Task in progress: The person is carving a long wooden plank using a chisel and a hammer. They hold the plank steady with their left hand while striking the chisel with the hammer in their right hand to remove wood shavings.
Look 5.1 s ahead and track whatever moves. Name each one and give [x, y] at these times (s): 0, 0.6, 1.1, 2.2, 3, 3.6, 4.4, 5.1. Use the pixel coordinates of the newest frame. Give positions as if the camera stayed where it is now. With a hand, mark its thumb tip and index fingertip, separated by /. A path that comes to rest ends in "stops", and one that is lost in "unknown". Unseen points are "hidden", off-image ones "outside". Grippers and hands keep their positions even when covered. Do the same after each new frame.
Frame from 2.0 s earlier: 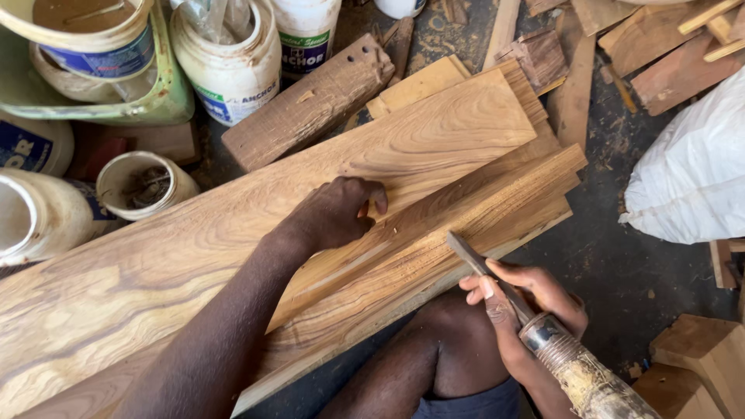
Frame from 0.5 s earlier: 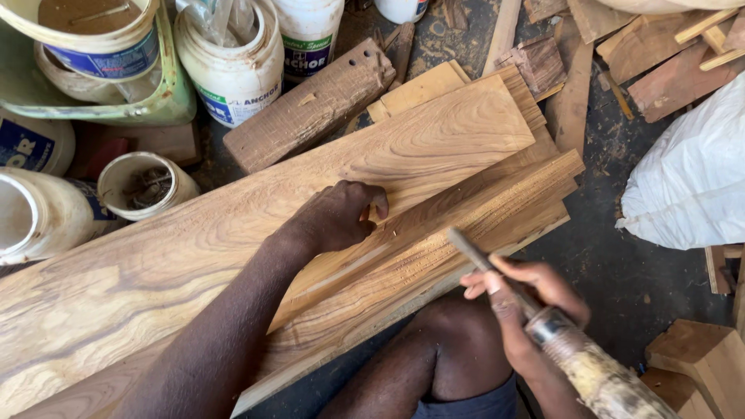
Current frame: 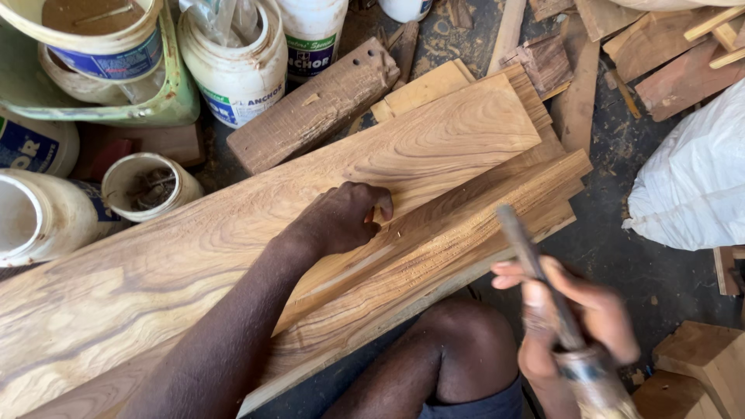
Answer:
chisel with worn wooden handle: [576, 355] [552, 333] [621, 381] [566, 386] [554, 366] [576, 387] outside outside
long narrow wooden plank: [297, 324] [296, 325] [296, 324] [294, 327] [328, 341] [240, 388] outside [128, 418]
left hand: [370, 232]/[383, 220] [374, 232]/[383, 220] [371, 233]/[383, 218] [369, 232]/[378, 220] [486, 237]/[458, 212] [307, 403]/[279, 314] outside/[203, 386] outside/[241, 341]
right hand: [536, 287]/[536, 265] [498, 279]/[502, 259] [595, 321]/[608, 307] [529, 300]/[489, 310] [557, 320]/[544, 310] [576, 340]/[564, 328] outside outside

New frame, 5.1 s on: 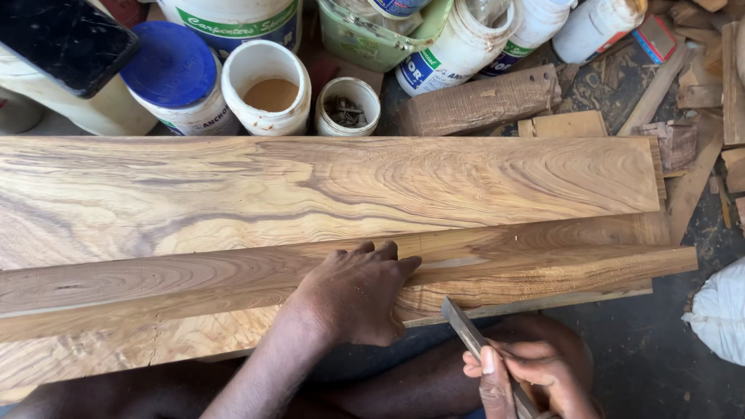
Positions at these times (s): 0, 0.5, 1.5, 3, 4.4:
chisel with worn wooden handle: [518, 393] [513, 400] [536, 404] [500, 373] [560, 412]
left hand: [389, 328]/[412, 260] [387, 321]/[408, 262] [383, 316]/[399, 276] [384, 321]/[400, 286] [389, 313]/[413, 272]
right hand: [490, 349]/[501, 355] [497, 367]/[499, 349] [526, 358]/[490, 350] [477, 333]/[485, 319] [491, 349]/[488, 336]

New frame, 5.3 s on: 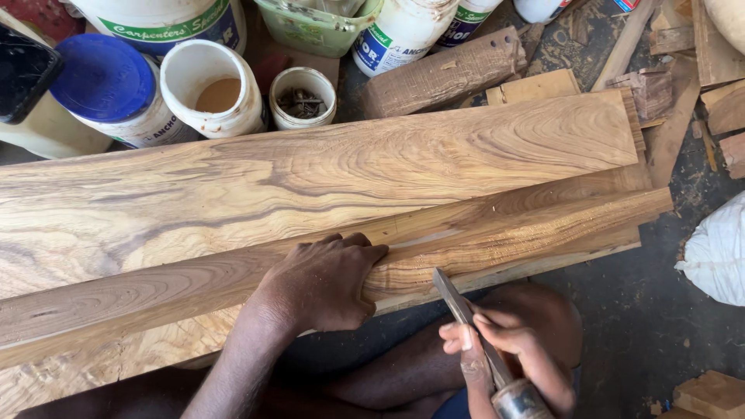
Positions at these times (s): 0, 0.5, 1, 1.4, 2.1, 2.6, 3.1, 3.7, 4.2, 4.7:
chisel with worn wooden handle: [509, 390] [518, 380] [543, 390] [546, 392] [515, 372] [557, 398] [506, 388] [545, 402] [552, 402] [520, 378]
right hand: [471, 343]/[475, 328] [478, 322]/[470, 306] [500, 309]/[473, 294] [508, 313]/[479, 309] [475, 311]/[470, 292] [524, 325]/[496, 306] [487, 315]/[468, 295] [513, 308]/[492, 293] [526, 353]/[524, 337] [483, 329]/[481, 318]

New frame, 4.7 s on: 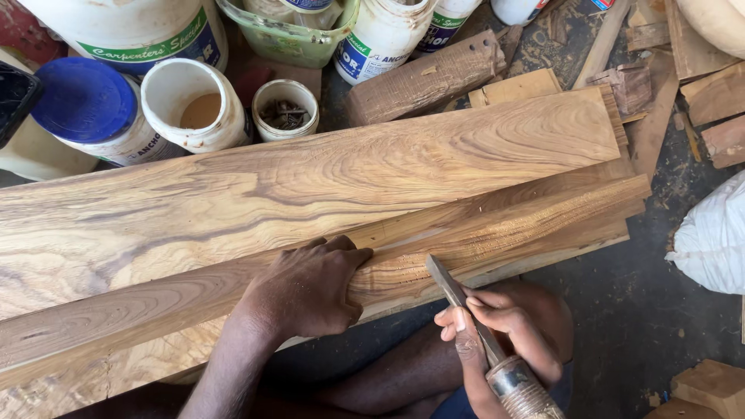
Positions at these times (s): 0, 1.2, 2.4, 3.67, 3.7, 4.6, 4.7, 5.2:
chisel with worn wooden handle: [505, 372] [508, 352] [527, 373] [549, 391] [563, 403] [520, 359] [526, 356] [567, 371]
right hand: [467, 326]/[466, 315] [466, 305]/[470, 289] [483, 322]/[491, 318] [501, 292]/[482, 287] [509, 289]/[485, 283] [480, 301]/[487, 286] [479, 296]/[485, 290] [522, 293]/[533, 284]

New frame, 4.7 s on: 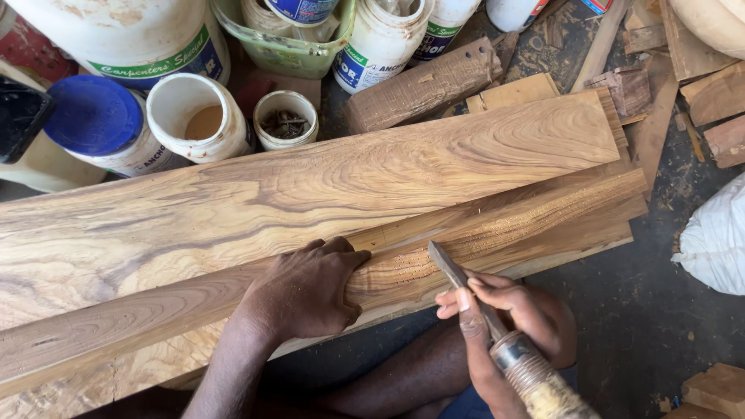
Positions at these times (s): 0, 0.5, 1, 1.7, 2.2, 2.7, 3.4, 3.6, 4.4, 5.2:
chisel with worn wooden handle: [509, 348] [548, 361] [541, 383] [567, 403] [512, 368] [524, 362] [503, 359] [533, 385] [560, 383] [575, 387]
right hand: [463, 291]/[468, 285] [502, 287]/[513, 278] [501, 317]/[511, 300] [525, 286]/[512, 266] [483, 291]/[469, 286] [479, 309]/[489, 301] [454, 305]/[462, 297] [492, 315]/[499, 304] [514, 307]/[528, 292] [513, 313]/[520, 298]

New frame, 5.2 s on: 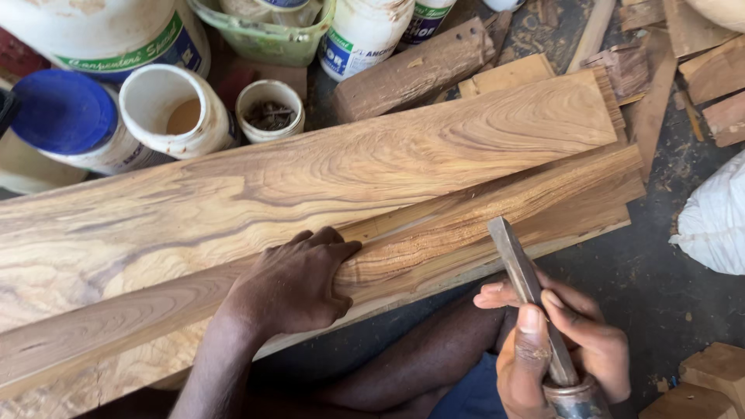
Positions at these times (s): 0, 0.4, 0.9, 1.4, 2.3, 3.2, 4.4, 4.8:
chisel with worn wooden handle: [567, 384] [573, 391] [520, 355] [528, 353] [574, 385] [554, 354] [545, 373] [533, 351]
right hand: [505, 309]/[511, 293] [515, 311]/[528, 294] [477, 300]/[486, 282] [484, 301]/[490, 291] [532, 295]/[529, 278] [512, 282]/[526, 270] [521, 297]/[503, 294] [512, 294]/[499, 281]

